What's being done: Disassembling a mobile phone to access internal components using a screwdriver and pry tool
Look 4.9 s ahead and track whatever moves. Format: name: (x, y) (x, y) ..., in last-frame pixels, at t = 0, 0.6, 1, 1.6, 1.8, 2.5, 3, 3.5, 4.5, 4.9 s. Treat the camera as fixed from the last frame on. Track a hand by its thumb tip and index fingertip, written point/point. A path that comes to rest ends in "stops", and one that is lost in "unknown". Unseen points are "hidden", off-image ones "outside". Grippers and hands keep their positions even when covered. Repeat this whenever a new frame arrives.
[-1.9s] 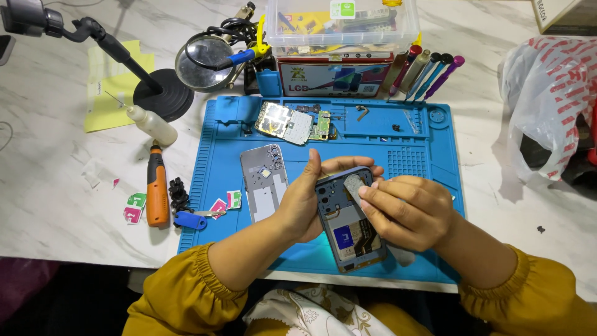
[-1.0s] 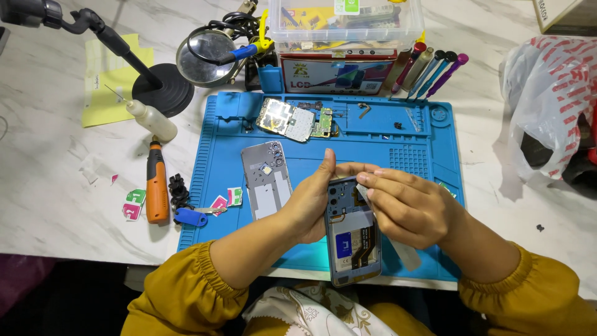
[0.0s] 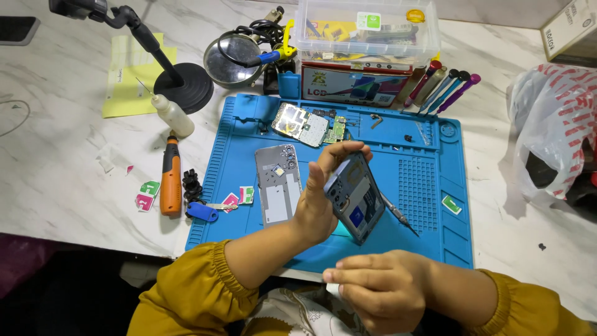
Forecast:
blue smartphone with back cover removed: (355, 197) (366, 199) (373, 198) (377, 200) (376, 201) (380, 208) (377, 207) (377, 206) (363, 194) (354, 198)
flat metal pry tool with red and white label: (334, 289) (420, 239) (409, 268) (416, 272) (414, 273) (420, 292) (433, 294) (419, 277) (454, 237) (466, 130)
left hand: (308, 167)/(359, 148) (318, 182)/(365, 141) (342, 218)/(376, 154) (351, 239)/(377, 156) (354, 242)/(379, 159) (363, 243)/(387, 173) (353, 230)/(381, 164) (359, 249)/(387, 167) (330, 197)/(357, 132) (319, 149)/(357, 127)
right hand: (360, 307)/(342, 293) (369, 212)/(377, 213) (370, 223)/(375, 231) (367, 223)/(378, 233) (369, 224)/(381, 231) (395, 231)/(393, 239) (395, 250)/(407, 250) (375, 228)/(383, 232) (393, 235)/(402, 243) (427, 134)/(429, 136)

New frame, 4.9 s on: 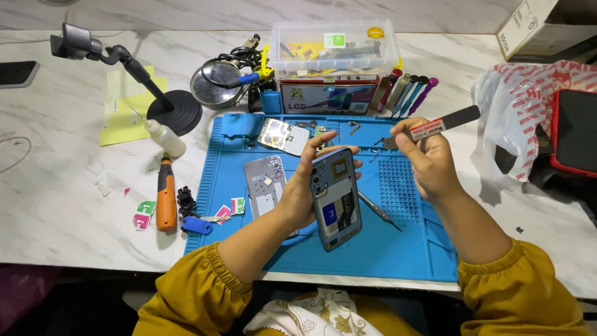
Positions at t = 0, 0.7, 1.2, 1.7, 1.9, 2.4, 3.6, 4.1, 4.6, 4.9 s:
blue smartphone with back cover removed: (336, 198) (334, 200) (334, 201) (334, 198) (336, 199) (326, 187) (349, 194) (352, 193) (357, 198) (360, 202)
flat metal pry tool with red and white label: (432, 128) (402, 139) (408, 149) (413, 142) (410, 170) (404, 164) (410, 190) (406, 194) (421, 187) (429, 196)
left hand: (299, 155)/(334, 134) (306, 148)/(339, 140) (306, 147)/(339, 139) (307, 146)/(339, 139) (308, 147)/(341, 140) (293, 141)/(321, 134) (341, 166)/(337, 168) (337, 165)/(344, 153) (341, 170)/(349, 162) (346, 178)/(354, 170)
right hand: (398, 135)/(400, 137) (388, 144)/(393, 143) (401, 159)/(400, 155) (392, 148)/(395, 143) (375, 160)/(376, 157) (376, 161)/(370, 161) (366, 177)/(372, 177) (366, 170)/(371, 172) (377, 177)/(385, 175) (376, 190)/(385, 187)

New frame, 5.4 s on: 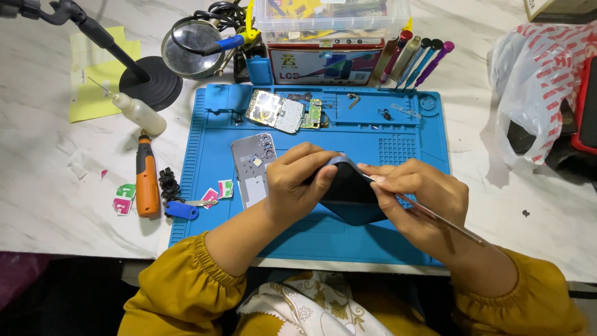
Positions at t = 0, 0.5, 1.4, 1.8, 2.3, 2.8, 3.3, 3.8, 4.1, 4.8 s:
blue smartphone with back cover removed: (352, 191) (349, 186) (352, 182) (354, 185) (359, 198) (352, 227) (346, 239) (355, 240) (374, 242) (342, 241)
flat metal pry tool with red and white label: (424, 210) (406, 218) (437, 215) (447, 216) (421, 277) (421, 285) (403, 301) (400, 297) stops
left hand: (337, 164)/(345, 155) (332, 155)/(337, 150) (333, 151)/(339, 147) (337, 159)/(341, 149) (349, 195)/(342, 149) (350, 231)/(340, 217) (331, 235)/(326, 232) (369, 239)/(366, 246) (371, 237)/(365, 246) (329, 250)/(318, 228)
right hand: (372, 185)/(373, 187) (376, 183)/(375, 189) (396, 196)/(401, 198) (403, 202)/(409, 204) (397, 244)/(397, 242) (390, 253)/(387, 251) (379, 263)/(372, 266) (376, 253)/(374, 260) (378, 252)/(375, 258) (380, 263)/(373, 262)

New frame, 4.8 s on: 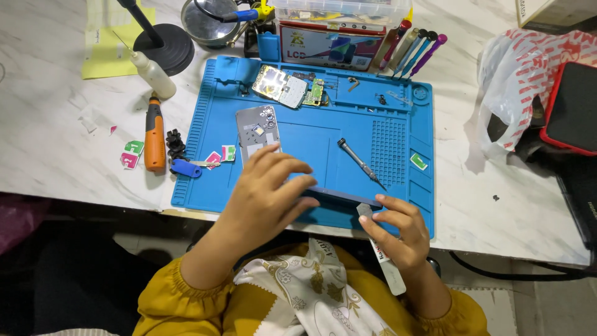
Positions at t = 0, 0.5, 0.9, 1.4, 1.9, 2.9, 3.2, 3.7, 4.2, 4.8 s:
blue smartphone with back cover removed: (334, 197) (352, 198) (353, 197) (354, 202) (373, 221) (354, 221) (355, 225) (354, 204) (350, 206) (347, 204)
flat metal pry tool with red and white label: (381, 250) (379, 250) (386, 246) (410, 221) (472, 266) (393, 298) (428, 283) (448, 239) (441, 238) (403, 268)
left hand: (323, 199)/(315, 181) (356, 198)/(342, 190) (356, 199)/(342, 192) (352, 198)/(347, 193) (361, 213)/(352, 210) (354, 220)/(354, 217) (358, 237)/(352, 214) (349, 209)/(348, 203) (343, 210)/(342, 200) (340, 207)/(338, 198)
right hand: (366, 222)/(359, 220) (368, 215)/(362, 217) (375, 208)/(368, 215) (376, 207)/(378, 210) (427, 239)/(431, 241) (370, 238)/(372, 251) (379, 238)/(380, 240) (396, 215)/(396, 213) (384, 218)/(386, 216) (365, 227)/(363, 225)

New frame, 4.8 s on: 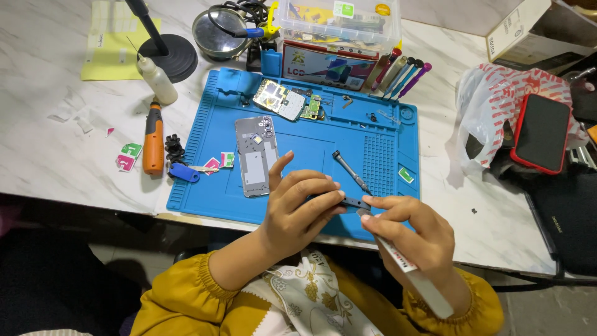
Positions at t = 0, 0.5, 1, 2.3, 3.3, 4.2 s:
blue smartphone with back cover removed: (351, 203) (344, 206) (336, 201) (347, 184) stops
flat metal pry tool with red and white label: (402, 261) (419, 241) (422, 222) (387, 229) (366, 240) (368, 226)
left hand: (344, 206)/(342, 197) (343, 208)/(337, 199) (340, 206)/(347, 205) (334, 198)/(353, 181) (333, 192)/(349, 177) (333, 190)/(351, 176)
right hand: (367, 225)/(365, 222) (368, 212)/(370, 216) (367, 205)/(368, 201) (357, 201)/(362, 201) (343, 211)/(346, 209) (341, 208)/(343, 210)

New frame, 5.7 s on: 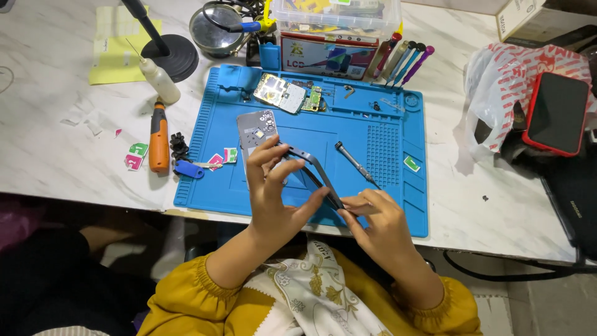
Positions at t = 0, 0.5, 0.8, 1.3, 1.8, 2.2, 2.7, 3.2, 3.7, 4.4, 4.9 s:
blue smartphone with back cover removed: (313, 177) (298, 166) (300, 164) (304, 167) (304, 171) (299, 169) (294, 168) (291, 166) (291, 166) (303, 176) (306, 180)
flat metal pry tool with red and white label: (363, 205) (379, 216) (373, 221) (364, 230) (355, 234) (384, 210) (372, 218) (350, 233) (356, 219) (397, 235) (393, 245)
left hand: (324, 187)/(303, 166) (288, 151)/(261, 129) (292, 153)/(263, 129) (300, 157)/(269, 134) (295, 161)/(268, 150) (286, 158)/(264, 146) (282, 155)/(258, 143) (277, 157)/(254, 146) (276, 157)/(252, 147) (279, 163)/(262, 154) (279, 166)/(261, 157)
right hand: (339, 210)/(343, 203) (347, 201)/(352, 200) (339, 202)/(344, 202) (340, 207)/(338, 208) (340, 202)/(338, 207) (347, 200)/(349, 200) (340, 203)/(342, 201) (333, 201)/(334, 204) (330, 200)/(338, 205) (354, 216)/(367, 216) (355, 221)/(364, 221)

